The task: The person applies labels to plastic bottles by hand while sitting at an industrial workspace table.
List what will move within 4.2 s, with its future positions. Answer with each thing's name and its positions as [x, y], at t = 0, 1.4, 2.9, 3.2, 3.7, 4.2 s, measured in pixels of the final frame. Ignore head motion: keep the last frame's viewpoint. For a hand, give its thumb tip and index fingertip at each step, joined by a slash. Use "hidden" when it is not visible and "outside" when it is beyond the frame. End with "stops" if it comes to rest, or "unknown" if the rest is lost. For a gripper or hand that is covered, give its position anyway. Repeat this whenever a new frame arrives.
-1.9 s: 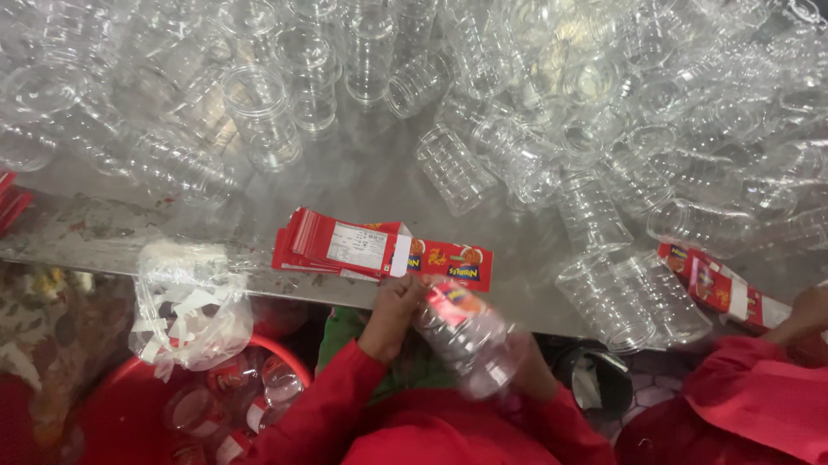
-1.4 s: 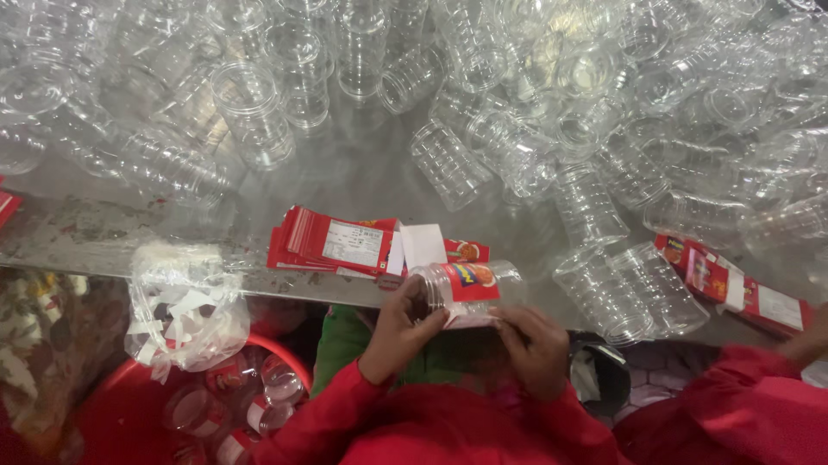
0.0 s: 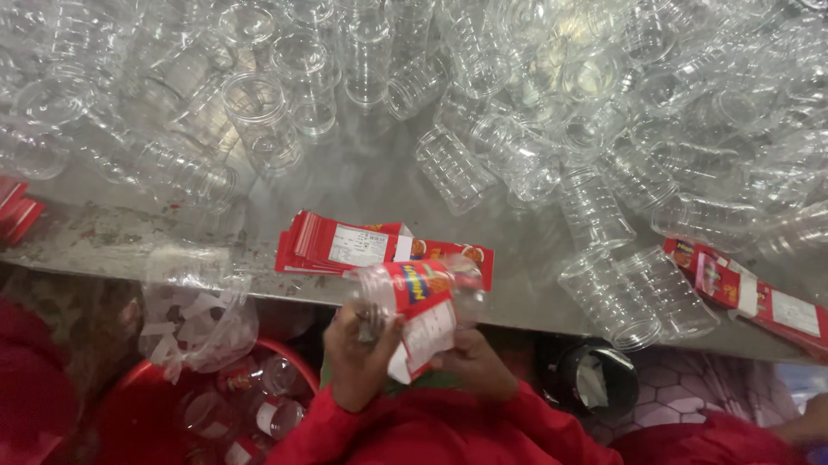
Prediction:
red printed label: hidden [484, 345] [484, 358] [485, 350] [512, 365] [571, 380]
left hand: [397, 318]/[378, 315] [477, 343]/[466, 335] [485, 351]/[487, 336] [475, 342]/[484, 321] [498, 357]/[515, 343] [483, 218]/[479, 188]
right hand: [432, 368]/[419, 349] [509, 329]/[512, 305] [507, 333]/[510, 322] [526, 328]/[522, 325] [592, 373]/[591, 361] [581, 332]/[576, 338]

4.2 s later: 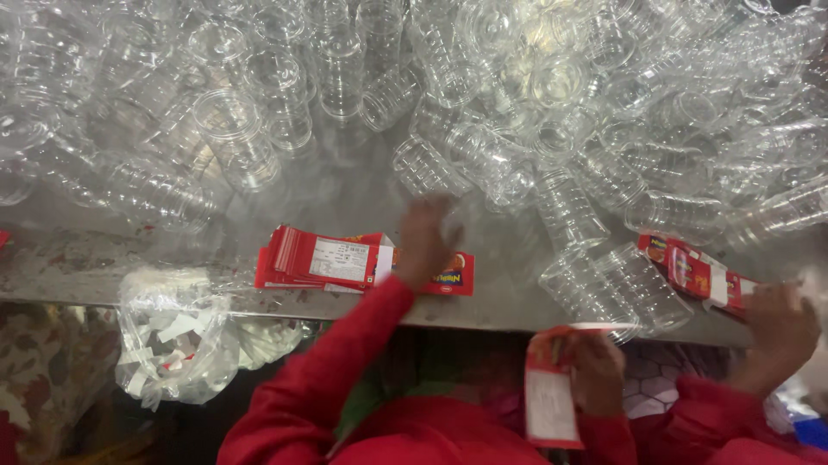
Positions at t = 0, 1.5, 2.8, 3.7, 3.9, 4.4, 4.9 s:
clear plastic jar: [432, 176] [451, 364] [483, 370] [459, 321] [461, 333] [486, 346] [511, 271]
red printed label: [554, 385] [450, 366] [485, 357] [463, 320] [466, 337] [496, 348] [493, 281]
left hand: [458, 230]/[452, 202] [437, 340]/[430, 321] [454, 351]/[460, 336] [435, 342]/[437, 307] [447, 348]/[447, 320] [473, 345]/[475, 312] [424, 290]/[419, 287]
right hand: [560, 337]/[555, 343] [479, 348]/[477, 340] [502, 346]/[491, 325] [487, 346]/[484, 332] [484, 344]/[488, 335] [474, 362]/[491, 287] [523, 312]/[543, 284]

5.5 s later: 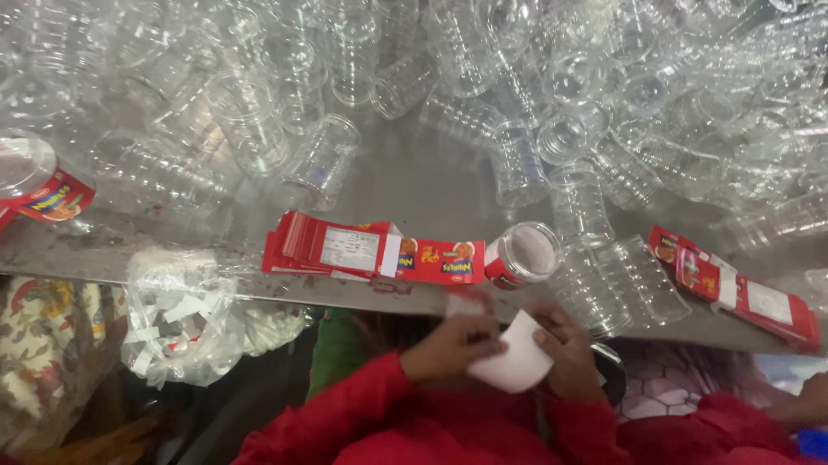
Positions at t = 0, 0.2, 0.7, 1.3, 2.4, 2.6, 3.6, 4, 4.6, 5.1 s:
clear plastic jar: [322, 161] [322, 161] [322, 161] [322, 161] [322, 161] [322, 161] [322, 161] [322, 161] [364, 181] [407, 301]
red printed label: [510, 357] [505, 372] [474, 339] [459, 341] [432, 323] [449, 369] [454, 343] [546, 423] [592, 338] [538, 347]
left hand: [503, 349]/[491, 352] [502, 358]/[490, 356] [465, 334]/[473, 317] [458, 332]/[462, 313] [368, 279]/[367, 259] [427, 319]/[436, 322] [450, 333]/[460, 315] [521, 366]/[548, 354] [380, 213]/[349, 164] [415, 255]/[393, 244]
right hand: [540, 333]/[533, 310] [518, 338]/[515, 323] [541, 322]/[533, 322] [514, 328]/[510, 318] [503, 354]/[493, 350] [514, 334]/[504, 337] [602, 366]/[602, 358] [523, 365]/[516, 357] [604, 324]/[596, 310] [556, 331]/[554, 324]

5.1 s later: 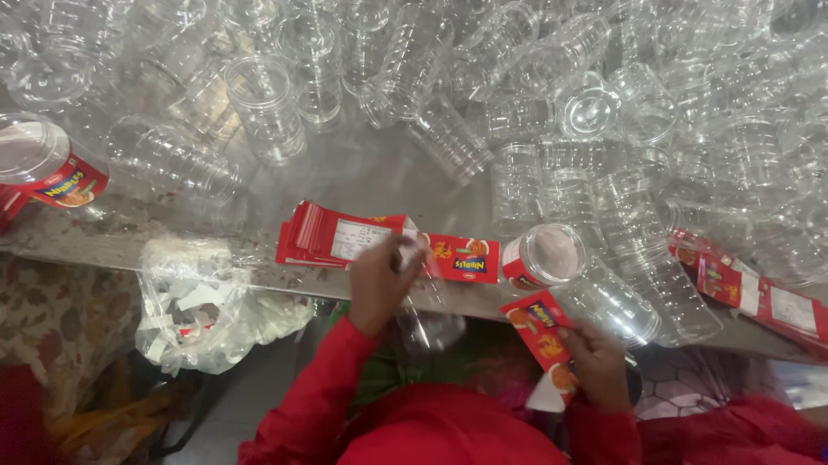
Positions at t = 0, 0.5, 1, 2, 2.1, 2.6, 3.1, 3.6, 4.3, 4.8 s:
clear plastic jar: [422, 300] [440, 362] [453, 344] [467, 318] [468, 325] [422, 181] stops
red printed label: [546, 346] [453, 371] [455, 341] [466, 319] [468, 326] [419, 193] stops
red printed label: hidden hidden hidden hidden hidden hidden [449, 250] [461, 229] [484, 369] [476, 371]
left hand: [425, 251]/[403, 239] [428, 352]/[415, 350] [430, 321]/[433, 286] [440, 336]/[440, 296] [451, 341]/[449, 306] [434, 216]/[437, 195] [441, 278]/[446, 272] [453, 230]/[451, 244] [496, 350]/[500, 339] [486, 350]/[496, 341]
right hand: [565, 331]/[562, 323] [475, 368]/[482, 362] [472, 329]/[473, 312] [484, 331]/[487, 318] [483, 326]/[492, 319] [501, 343]/[508, 322] [493, 355]/[492, 336] [517, 354]/[516, 336] [509, 350]/[509, 335] [502, 349]/[500, 337]

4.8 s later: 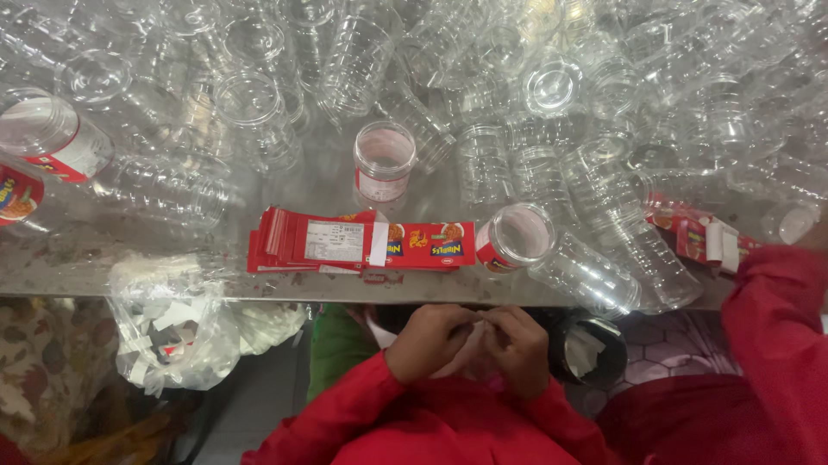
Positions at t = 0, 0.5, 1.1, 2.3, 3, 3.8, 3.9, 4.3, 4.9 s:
clear plastic jar: [589, 273] [589, 273] [589, 273] [589, 273] [592, 265] [448, 346] [449, 350] [457, 338] [423, 249]
red printed label: [463, 349] [461, 319] [475, 347] [627, 427] [682, 362] [461, 358] [460, 350] [455, 339] [436, 286]
left hand: [470, 327]/[479, 317] [460, 297]/[450, 304] [473, 337]/[472, 328] [610, 409]/[649, 413] [631, 318]/[633, 311] [437, 336]/[430, 330] [424, 324]/[424, 324] [438, 314]/[423, 301] [391, 278]/[393, 268]
right hand: [487, 324]/[485, 312] [464, 362]/[461, 353] [490, 320]/[488, 324] [600, 358]/[594, 344] [686, 359]/[682, 350] [478, 350]/[495, 349] [482, 333]/[491, 332] [479, 317]/[478, 311] [472, 326]/[473, 294]

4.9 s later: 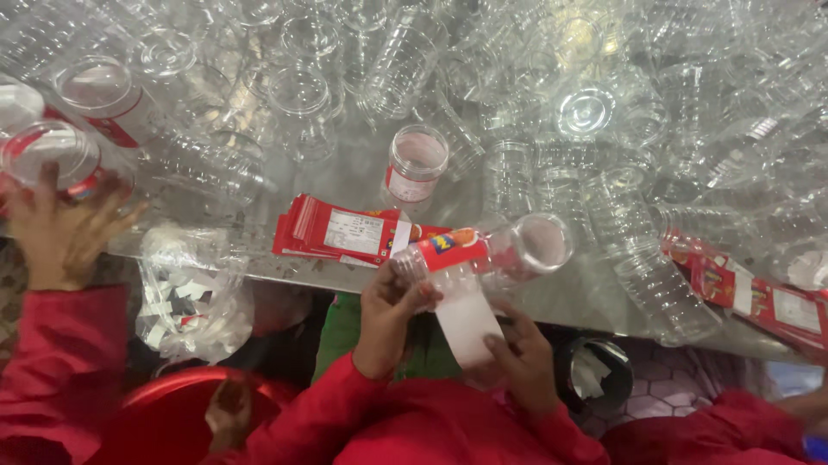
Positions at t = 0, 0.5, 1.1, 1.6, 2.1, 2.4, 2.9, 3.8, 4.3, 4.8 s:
clear plastic jar: [532, 249] [532, 249] [519, 248] [287, 342] hidden hidden hidden hidden hidden hidden
red printed label: [518, 264] [518, 264] [501, 260] [285, 345] hidden hidden hidden hidden hidden hidden
clear plastic jar: [415, 168] [415, 168] [415, 168] [415, 168] [417, 171] [238, 379] hidden hidden hidden hidden
red printed label: [410, 185] [410, 185] [410, 185] [410, 185] [398, 175] [235, 379] hidden hidden hidden hidden
clear plastic jar: [453, 257] [451, 304] hidden hidden hidden hidden hidden hidden hidden hidden
red printed label: [462, 294] [450, 308] hidden hidden hidden hidden hidden hidden hidden hidden
red printed label: hidden hidden hidden hidden hidden hidden [450, 231] [526, 258] [485, 339] [475, 342]
left hand: [421, 281]/[423, 272] [425, 326]/[425, 293] [215, 384]/[213, 389] [308, 406]/[306, 402] [344, 366]/[338, 352] [448, 343]/[451, 322] [441, 253]/[441, 248] [506, 263]/[505, 267] [486, 325]/[489, 305] [479, 320]/[488, 301]
right hand: [492, 340]/[495, 308] [471, 320]/[475, 312] [524, 270]/[531, 251] [431, 288]/[424, 264] [421, 197]/[424, 194] [487, 272]/[480, 239] [548, 303]/[540, 288] [541, 311]/[542, 286] [507, 314]/[510, 296] [496, 318]/[495, 300]

